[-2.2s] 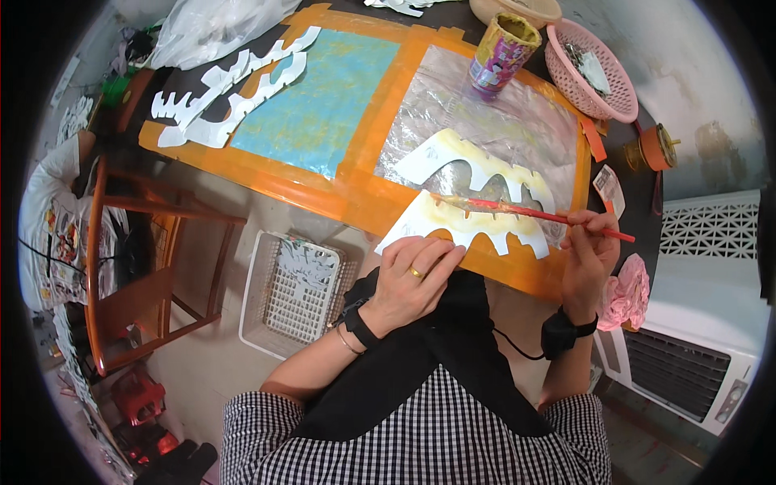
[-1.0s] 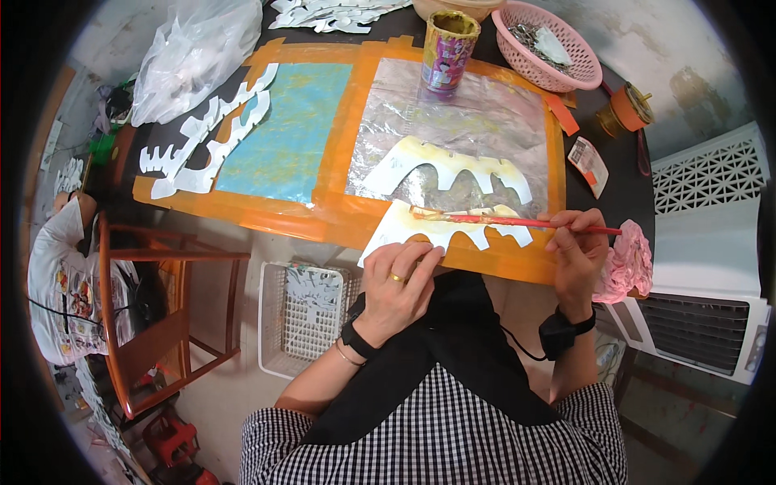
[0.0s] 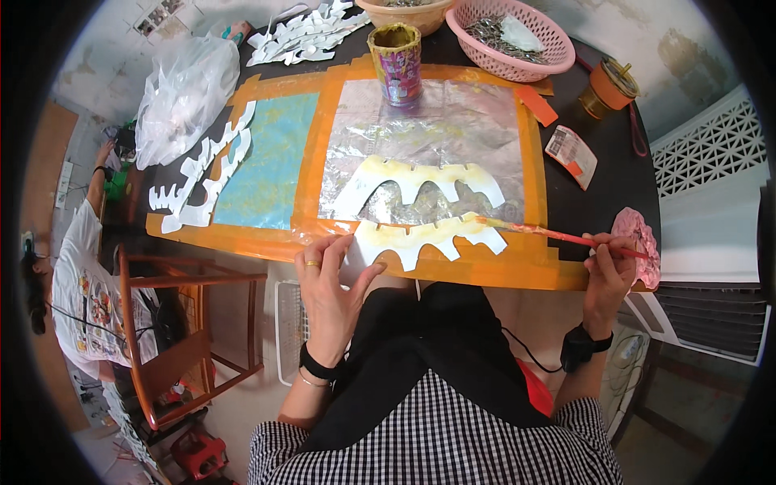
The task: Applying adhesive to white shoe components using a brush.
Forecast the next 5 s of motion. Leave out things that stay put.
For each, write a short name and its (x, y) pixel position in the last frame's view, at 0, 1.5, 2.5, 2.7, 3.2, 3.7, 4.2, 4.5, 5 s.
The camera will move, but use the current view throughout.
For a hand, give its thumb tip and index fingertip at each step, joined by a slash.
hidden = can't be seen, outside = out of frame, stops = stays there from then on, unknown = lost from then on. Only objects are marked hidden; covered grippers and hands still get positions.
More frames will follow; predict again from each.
red glue brush: (561, 236) (621, 148) (623, 143) (615, 132) (622, 138) (618, 138) stops
white notched shoe piece: (413, 240) (444, 132) (404, 127) stops
white notched shoe piece: (215, 187) (215, 187) (215, 187) (211, 191) (207, 151) (428, 252) (436, 242) (433, 241) (418, 245)
left hand: (375, 268)/(348, 239) (392, 120)/(386, 118) (238, 188)/(230, 174) (225, 185)/(221, 176) (206, 169)/(198, 163) (420, 249)/(425, 237) (431, 240)/(442, 223) (417, 256)/(422, 232) (396, 280)/(397, 249)
right hand: (603, 247)/(612, 243) (657, 185)/(660, 184) (650, 172)/(646, 161) (645, 163)/(640, 155) (651, 170)/(646, 158) (649, 174)/(648, 168) (647, 179)/(646, 173) (649, 172)/(648, 168) (649, 171)/(648, 167)

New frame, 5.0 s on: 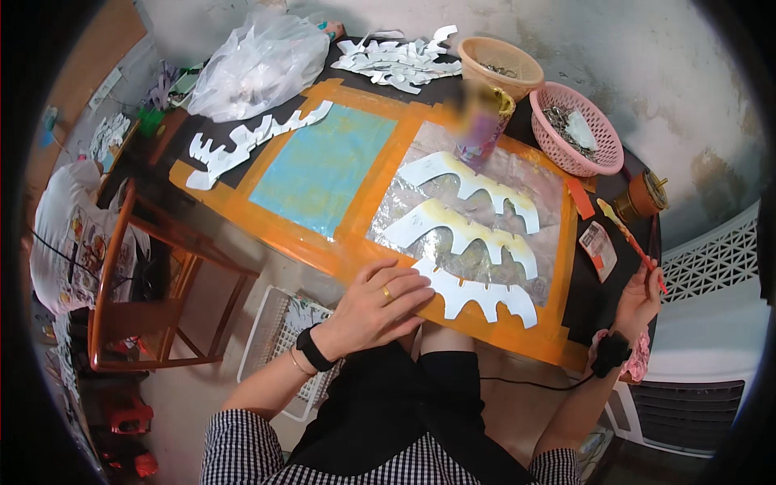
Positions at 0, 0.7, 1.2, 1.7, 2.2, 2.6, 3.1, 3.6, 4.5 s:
red glue brush: (633, 242) (633, 208) (632, 202) (630, 158) (545, 77) (579, 89) (586, 101) (633, 33) (523, 252)
left hand: (416, 319)/(431, 290) (439, 317)/(428, 285) (434, 312)/(419, 276) (429, 313)/(408, 288) (430, 313)/(421, 289) (430, 308)/(422, 288) (429, 306)/(419, 289) (429, 307)/(417, 294) (422, 307)/(414, 292)
right hand: (657, 273)/(657, 269) (654, 239)/(650, 227) (651, 234)/(647, 222) (678, 192)/(678, 187) (548, 71)/(553, 66) (604, 83)/(609, 80) (641, 107)/(639, 107) (680, 78)/(678, 76) (572, 246)/(580, 236)

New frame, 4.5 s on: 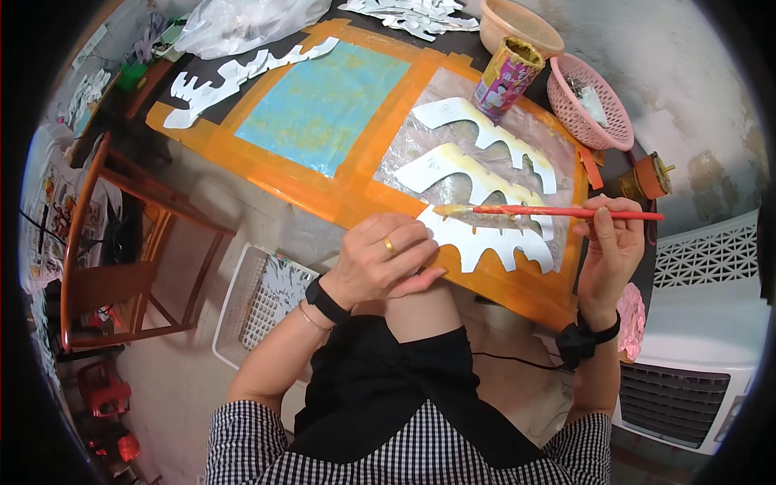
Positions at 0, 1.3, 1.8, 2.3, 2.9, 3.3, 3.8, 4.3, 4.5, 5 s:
red glue brush: (548, 211) (550, 212) (547, 212) (554, 207) (552, 215) (544, 211) (560, 222) (555, 218) (550, 220) (555, 229)
right hand: (600, 210)/(607, 201) (604, 203)/(607, 197) (596, 202)/(596, 198) (606, 200)/(606, 195) (603, 205)/(603, 201) (595, 200)/(593, 196) (609, 210)/(609, 208) (602, 216)/(606, 212) (597, 220)/(602, 216) (603, 230)/(606, 227)

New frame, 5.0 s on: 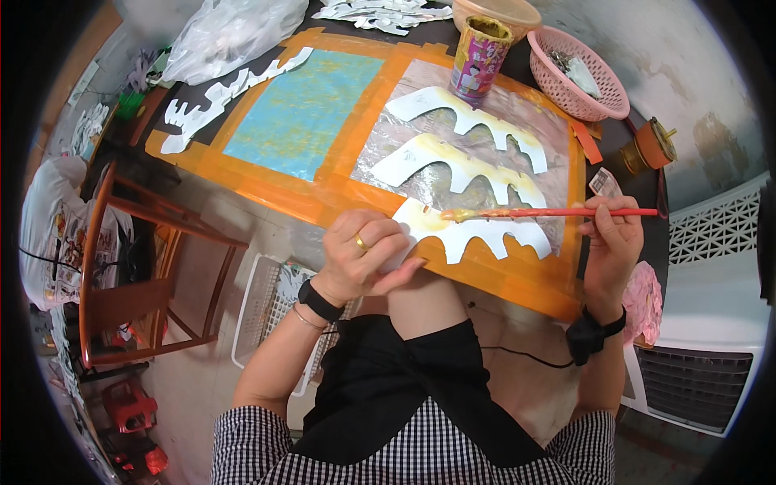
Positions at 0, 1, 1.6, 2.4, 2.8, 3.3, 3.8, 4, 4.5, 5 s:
red glue brush: (550, 212) (547, 217) (545, 233) (567, 233) (563, 237) (578, 244) (573, 240) (586, 222) (604, 30) (586, 19)
left hand: (414, 257)/(402, 244) (414, 256)/(402, 243) (414, 257)/(401, 242) (412, 257)/(401, 242) (504, 320)/(518, 284) (484, 305)/(511, 274) (476, 316)/(511, 278) stops
right hand: (603, 208)/(607, 204) (599, 220)/(605, 215) (592, 243)/(608, 248) (612, 243)/(626, 250) (607, 245)/(621, 252) (616, 253)/(630, 261) (620, 253)/(631, 260) (644, 237)/(653, 245) (645, 36)/(647, 31) (615, 11)/(619, 8)

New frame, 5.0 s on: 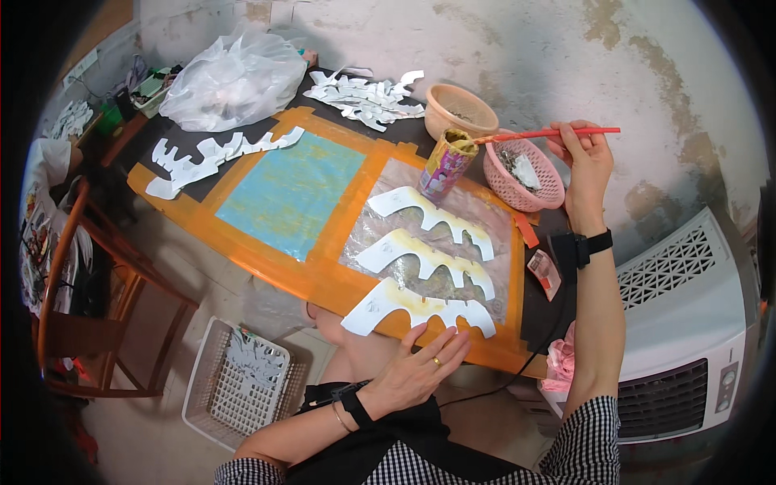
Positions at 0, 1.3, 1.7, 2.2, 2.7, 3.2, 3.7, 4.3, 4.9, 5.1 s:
red glue brush: (538, 135) (514, 298) (512, 307) (511, 308) (515, 308) (512, 319) (522, 324) (534, 333) (574, 320) (607, 246)
right hand: (564, 126)/(567, 123) (561, 289)/(559, 288) (553, 298)/(555, 296) (554, 299)/(556, 297) (560, 309)/(563, 308) (551, 325)/(562, 326) (558, 334)/(569, 336) (567, 342)/(577, 346) (606, 335)/(613, 340) (648, 268)/(654, 263)

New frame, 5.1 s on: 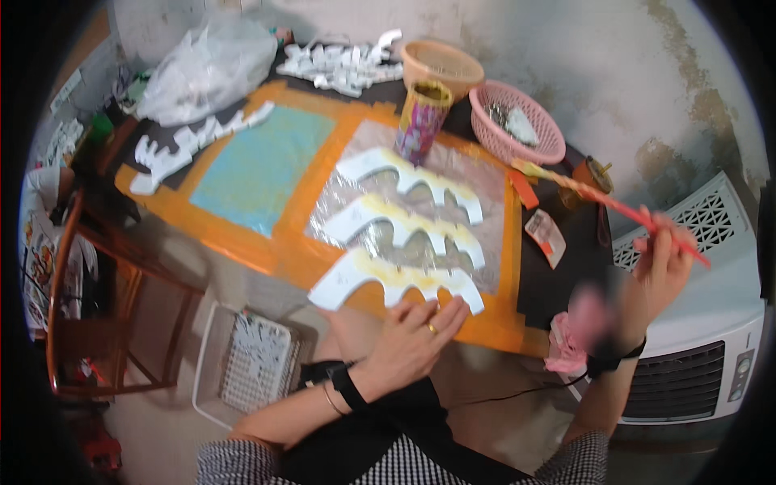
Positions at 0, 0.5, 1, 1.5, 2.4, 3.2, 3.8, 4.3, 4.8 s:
red glue brush: (610, 202) (484, 67) (518, 113) (530, 107) (517, 102) (563, 64) (542, 214) (529, 282) (532, 284)
right hand: (660, 230)/(667, 224) (493, 59)/(497, 53) (562, 111)/(563, 115) (572, 112)/(573, 113) (563, 107)/(564, 109) (619, 93)/(615, 91) (603, 216)/(601, 213) (574, 278)/(575, 278) (578, 275)/(579, 276)

